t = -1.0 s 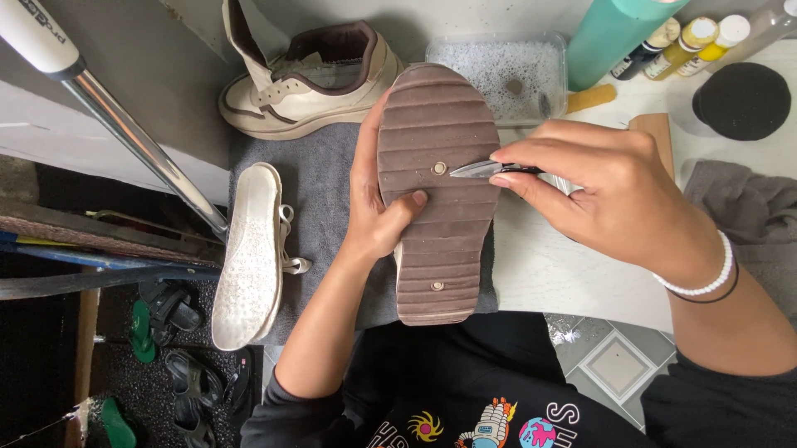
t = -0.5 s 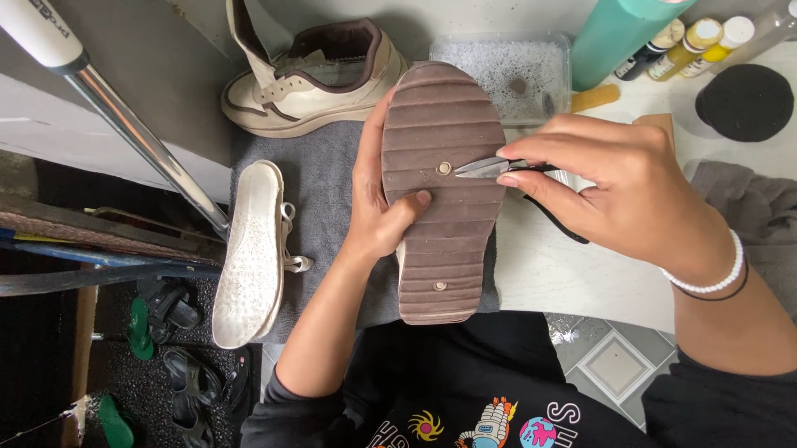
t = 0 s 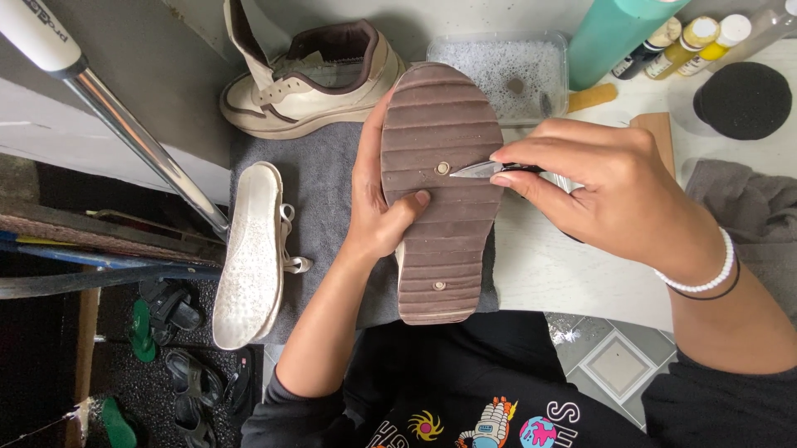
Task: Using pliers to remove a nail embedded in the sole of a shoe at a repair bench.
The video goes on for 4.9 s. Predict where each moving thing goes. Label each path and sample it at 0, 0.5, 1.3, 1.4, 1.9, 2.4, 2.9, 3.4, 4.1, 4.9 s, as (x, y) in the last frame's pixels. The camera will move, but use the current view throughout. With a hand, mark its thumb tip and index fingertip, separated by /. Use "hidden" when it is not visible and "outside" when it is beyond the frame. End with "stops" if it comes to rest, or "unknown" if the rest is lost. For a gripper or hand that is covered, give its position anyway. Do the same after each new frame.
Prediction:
sneaker with brown ribbed sole: (442, 193) (442, 193) (441, 193) (441, 193) (440, 194) (437, 193) (438, 193) (437, 193) (437, 195) (409, 184)
small black-handled metal snips: (502, 168) (505, 168) (504, 157) (504, 154) (515, 151) (512, 153) (521, 148) (501, 149) (534, 145) (487, 205)
left hand: (424, 188)/(397, 94) (422, 191)/(395, 94) (423, 190)/(393, 95) (423, 189)/(393, 95) (421, 186)/(392, 94) (420, 187)/(391, 94) (420, 184)/(389, 93) (419, 182)/(389, 94) (416, 192)/(376, 99) (418, 210)/(348, 134)
right hand: (500, 178)/(497, 161) (502, 174)/(506, 160) (498, 169)/(505, 142) (498, 172)/(502, 144) (511, 167)/(515, 137) (511, 164)/(513, 138) (510, 164)/(518, 134) (496, 165)/(500, 136) (527, 157)/(534, 123) (479, 200)/(482, 189)

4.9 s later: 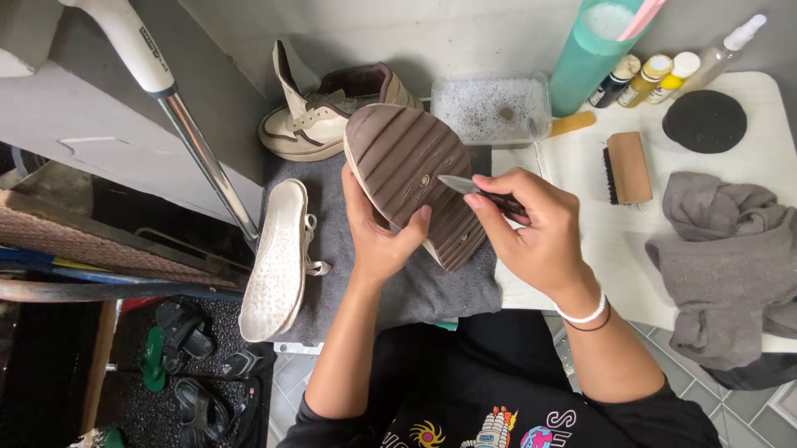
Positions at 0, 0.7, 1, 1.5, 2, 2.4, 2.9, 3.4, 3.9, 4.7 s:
small black-handled metal snips: (482, 194) (490, 167) (478, 191) (513, 158) (477, 193) (477, 189) (482, 182) (481, 163) (481, 154) (497, 176)
left hand: (425, 207)/(368, 143) (426, 211)/(375, 148) (423, 215)/(372, 157) (423, 216)/(372, 153) (420, 217)/(371, 162) (418, 218)/(371, 164) (420, 219)/(372, 164) (419, 220)/(369, 164) (419, 217)/(374, 166) (406, 196)/(405, 118)
right hand: (475, 191)/(477, 181) (480, 165)/(481, 157) (469, 187)/(471, 179) (500, 156)/(502, 149) (467, 192)/(474, 182) (468, 189)/(471, 178) (471, 182)/(475, 170) (483, 162)/(474, 156) (486, 157)/(482, 145) (500, 177)/(501, 165)

